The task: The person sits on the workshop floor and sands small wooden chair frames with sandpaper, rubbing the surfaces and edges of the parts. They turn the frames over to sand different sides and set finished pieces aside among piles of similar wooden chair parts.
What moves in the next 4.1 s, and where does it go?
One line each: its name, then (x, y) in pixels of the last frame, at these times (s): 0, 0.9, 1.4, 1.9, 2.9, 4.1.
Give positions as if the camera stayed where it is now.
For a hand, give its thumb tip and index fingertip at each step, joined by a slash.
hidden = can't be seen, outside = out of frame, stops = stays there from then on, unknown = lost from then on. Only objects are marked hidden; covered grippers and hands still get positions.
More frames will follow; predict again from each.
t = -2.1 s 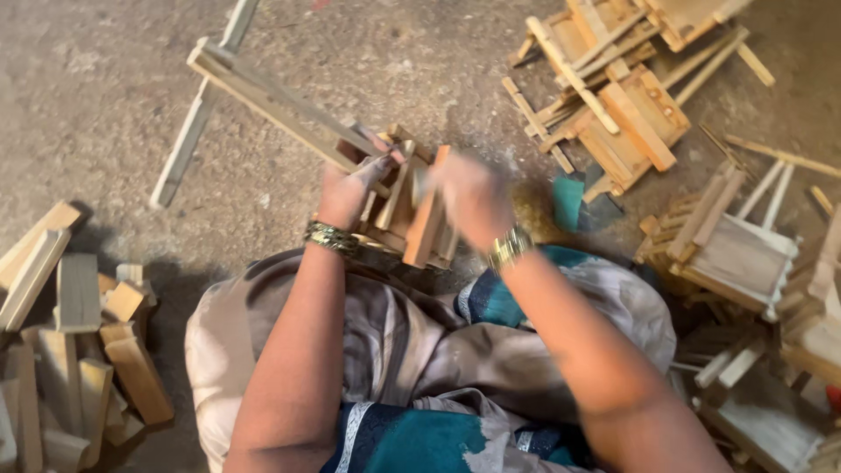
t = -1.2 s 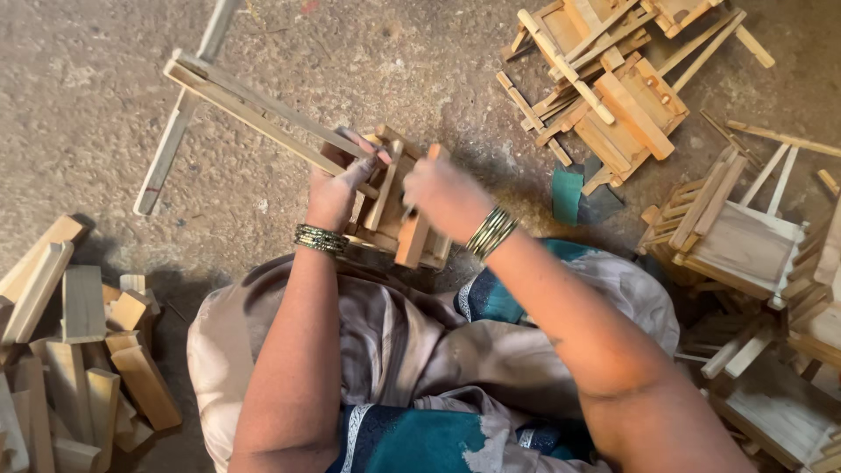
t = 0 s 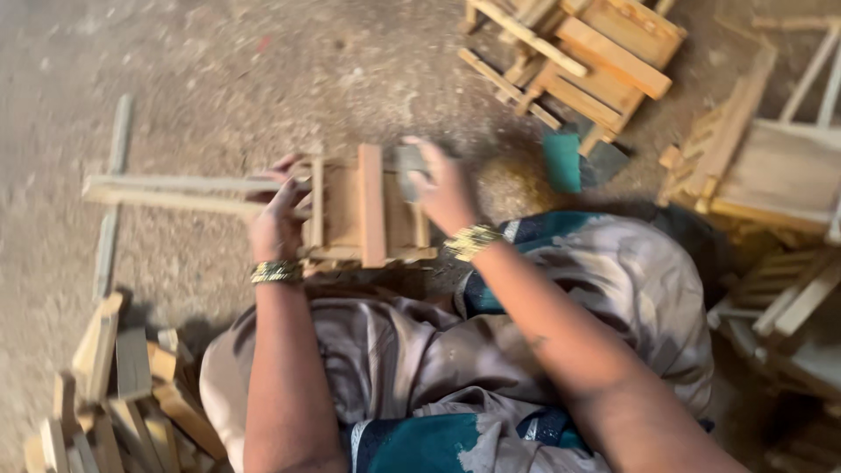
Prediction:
wooden frame with slatted sides and long T-shaped pole: (342, 206) (359, 212) (362, 209) (368, 207) (388, 203) (337, 153)
gray sandpaper piece: (411, 171) (406, 269) hidden hidden (461, 204) (515, 147)
left hand: (295, 181)/(286, 179) (314, 188)/(307, 184) (320, 182)/(312, 180) (328, 181)/(318, 180) (365, 169)/(359, 169) (372, 186)/(375, 181)
right hand: (414, 173)/(406, 143) (414, 265)/(392, 244) (414, 224)/(391, 200) (424, 170)/(388, 154) (472, 224)/(464, 226) (520, 156)/(519, 145)

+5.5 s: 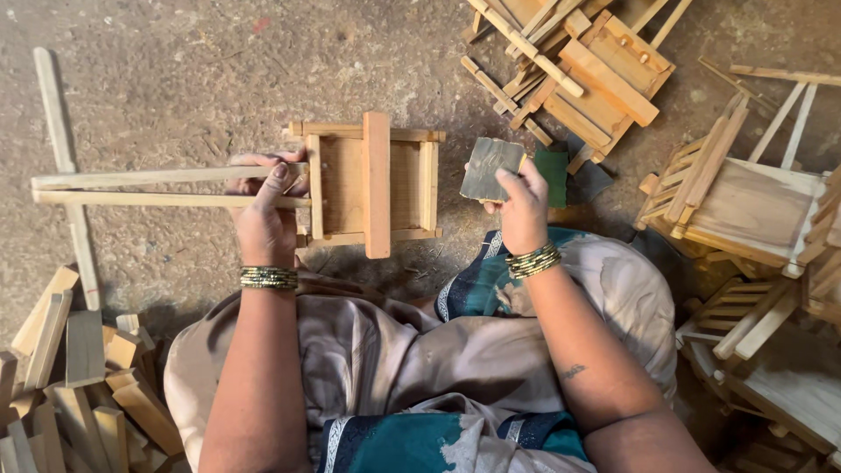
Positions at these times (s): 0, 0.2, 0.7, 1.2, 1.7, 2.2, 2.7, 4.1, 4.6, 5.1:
wooden frame with slatted sides and long T-shaped pole: (342, 184) (344, 187) (355, 187) (389, 208) (397, 231) (394, 234) (398, 230) (407, 187) (369, 153) (393, 159)
gray sandpaper piece: (491, 169) (487, 172) (474, 183) (485, 178) (479, 211) (482, 211) (496, 196) (411, 143) (335, 170) (338, 178)
left hand: (283, 169)/(268, 167) (288, 169)/(275, 167) (311, 166)/(300, 163) (353, 193)/(351, 189) (342, 210)/(358, 196) (339, 202)/(350, 187) (345, 190)/(350, 167) (399, 152)/(396, 117) (433, 165)/(400, 121) (433, 173)/(424, 138)
right hand: (503, 171)/(495, 159) (494, 166)/(487, 151) (478, 179)/(470, 158) (489, 182)/(486, 175) (484, 213)/(483, 208) (490, 214)/(484, 203) (505, 203)/(500, 192) (421, 147)/(411, 110) (342, 207)/(322, 154) (326, 192)/(323, 149)

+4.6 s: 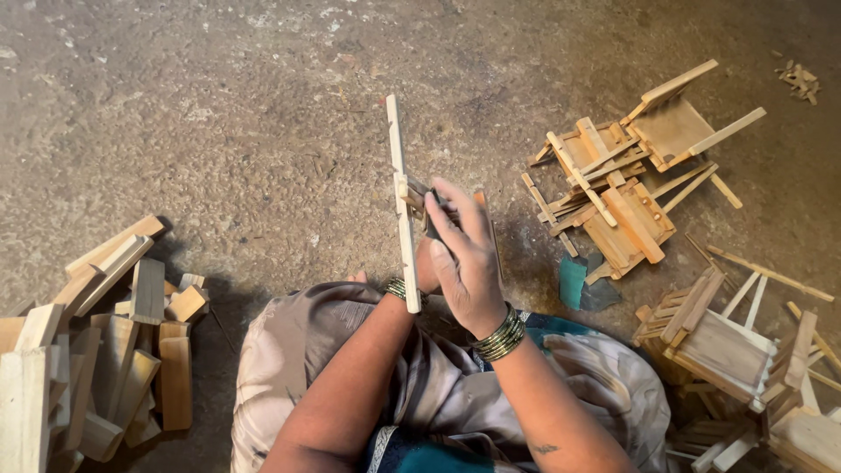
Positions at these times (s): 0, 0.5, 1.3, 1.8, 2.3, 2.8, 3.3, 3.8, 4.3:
wooden frame with slatted sides and long T-shaped pole: (423, 217) (430, 230) (457, 233) (447, 232) (446, 230) (445, 236) (435, 252) (458, 269) (452, 278)
gray sandpaper piece: (434, 214) (423, 222) (413, 245) (409, 252) (408, 254) (441, 269) (407, 237) (462, 265) (453, 260)
left hand: (473, 243)/(458, 201) (460, 253)/(461, 222) (403, 221)/(395, 179) (391, 225)/(378, 199) (391, 226)/(377, 202) (382, 238)/(383, 191) (369, 268)/(391, 182) (389, 279)/(423, 178) (364, 278)/(389, 174)
right hand: (429, 243)/(427, 199) (407, 230)/(422, 197) (403, 237)/(414, 228) (412, 243)/(421, 237) (419, 244)/(419, 236) (441, 259)/(449, 248) (389, 252)/(394, 212) (449, 272)/(459, 257) (435, 265)/(441, 246)

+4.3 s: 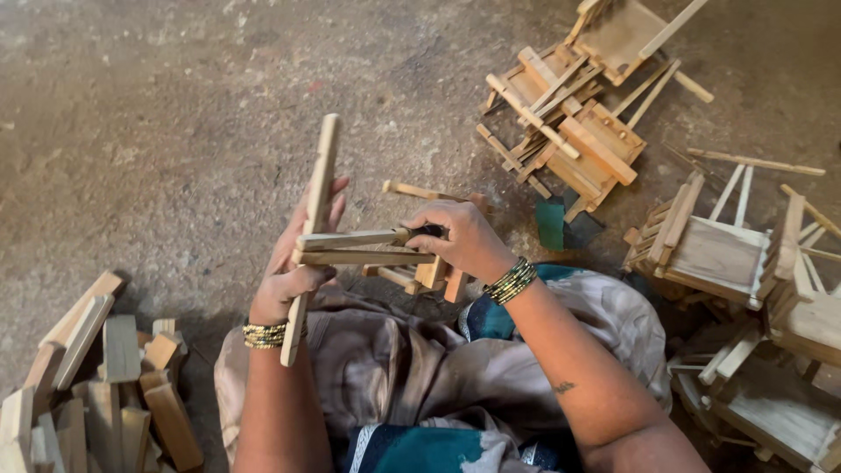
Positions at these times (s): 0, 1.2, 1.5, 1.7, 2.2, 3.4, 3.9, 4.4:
wooden frame with slatted sides and long T-shaped pole: (420, 256) (404, 217) (412, 213) (417, 203) (400, 194) (399, 216) (389, 206) (389, 213)
gray sandpaper piece: (426, 234) (442, 238) (457, 218) (462, 200) (449, 228) (417, 186) (407, 224) (379, 197)
left hand: (327, 281)/(330, 167) (267, 214)/(280, 171) (281, 224)/(309, 154) (225, 211)/(265, 141) (382, 207)/(389, 202) (377, 205)/(386, 214) (381, 211)/(393, 215) (375, 212)/(391, 224)
right hand: (409, 244)/(410, 223) (433, 244)/(456, 204) (441, 221)/(452, 202) (450, 206)/(452, 199) (438, 190)/(429, 198) (417, 195)/(409, 190) (433, 216)/(420, 221) (396, 185)/(399, 188)

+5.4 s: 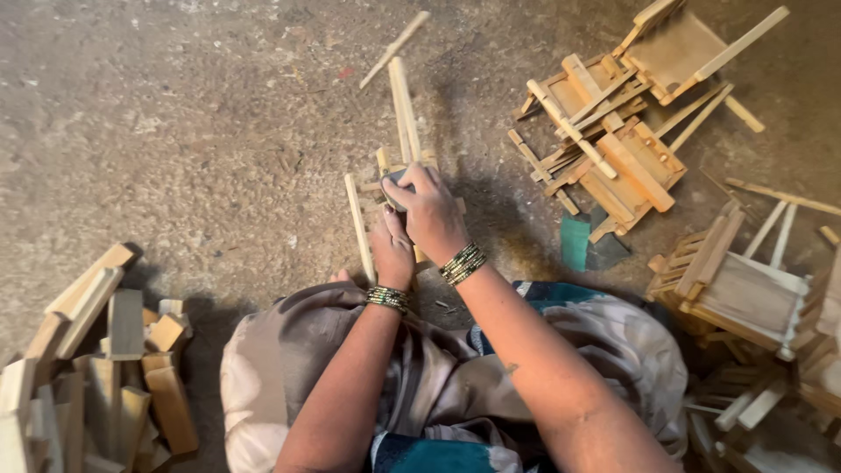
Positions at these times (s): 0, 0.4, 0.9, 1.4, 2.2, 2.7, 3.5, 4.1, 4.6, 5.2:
wooden frame with slatted sides and long T-shaped pole: (405, 213) (412, 209) (406, 204) (406, 204) (399, 204) (406, 207) (411, 199) (455, 200) (418, 210) (385, 205)
gray sandpaper piece: (394, 189) (503, 175) (442, 231) (467, 230) (463, 250) (465, 254) (458, 203) (547, 176) (567, 133) (475, 182)
left hand: (391, 208)/(407, 219) (389, 205)/(399, 215) (384, 203)/(395, 209) (381, 202)/(393, 210) (376, 203)/(388, 210) (401, 206)/(403, 207) (433, 206)/(439, 192) (426, 229)/(425, 219) (379, 184)/(381, 194) (356, 175)/(367, 183)
right hand: (413, 180)/(408, 180) (499, 180)/(488, 162) (445, 240)/(434, 239) (471, 239)/(458, 237) (485, 271)/(463, 243) (483, 265)/(464, 231) (454, 205)/(451, 186) (526, 190)/(521, 167) (579, 118)/(577, 94) (474, 191)/(473, 167)

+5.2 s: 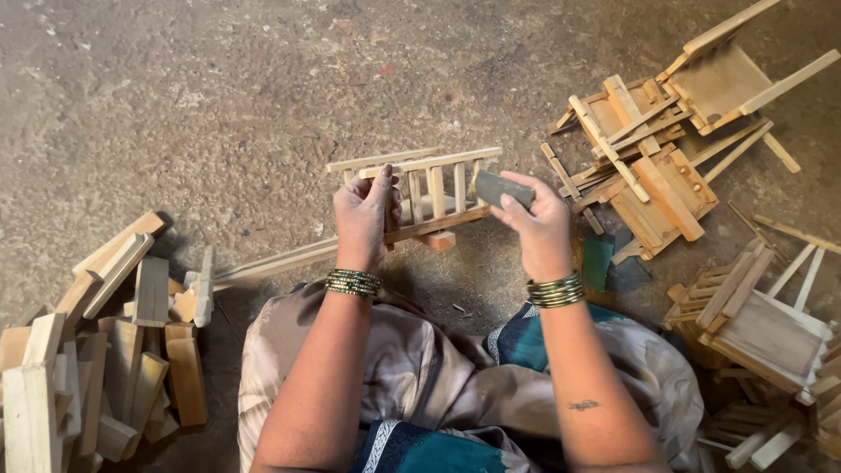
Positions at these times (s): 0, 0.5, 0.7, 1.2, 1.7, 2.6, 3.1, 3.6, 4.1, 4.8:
wooden frame with slatted sides and long T-shaped pole: (410, 204) (412, 206) (415, 207) (414, 210) (398, 209) (382, 212) (386, 208) (389, 211) (396, 208) (413, 207)
gray sandpaper piece: (502, 191) (492, 219) (480, 224) (456, 231) (502, 204) (368, 185) (447, 170) (418, 194) (421, 180) (462, 210)
left hand: (386, 171)/(395, 180) (393, 171)/(397, 189) (398, 172)/(403, 190) (406, 178)/(409, 201) (377, 175)/(387, 185) (330, 173)/(351, 179) (343, 181)/(360, 187) (354, 185)/(370, 189) (364, 185)/(373, 180) (390, 182)/(396, 189)
right hand: (501, 199)/(502, 175) (496, 217)/(489, 207) (497, 225)/(479, 223) (478, 234)/(463, 240) (510, 205)/(503, 193) (382, 210)/(363, 197) (463, 189)/(442, 176) (429, 201)/(411, 194) (441, 184)/(432, 185) (467, 204)/(455, 197)

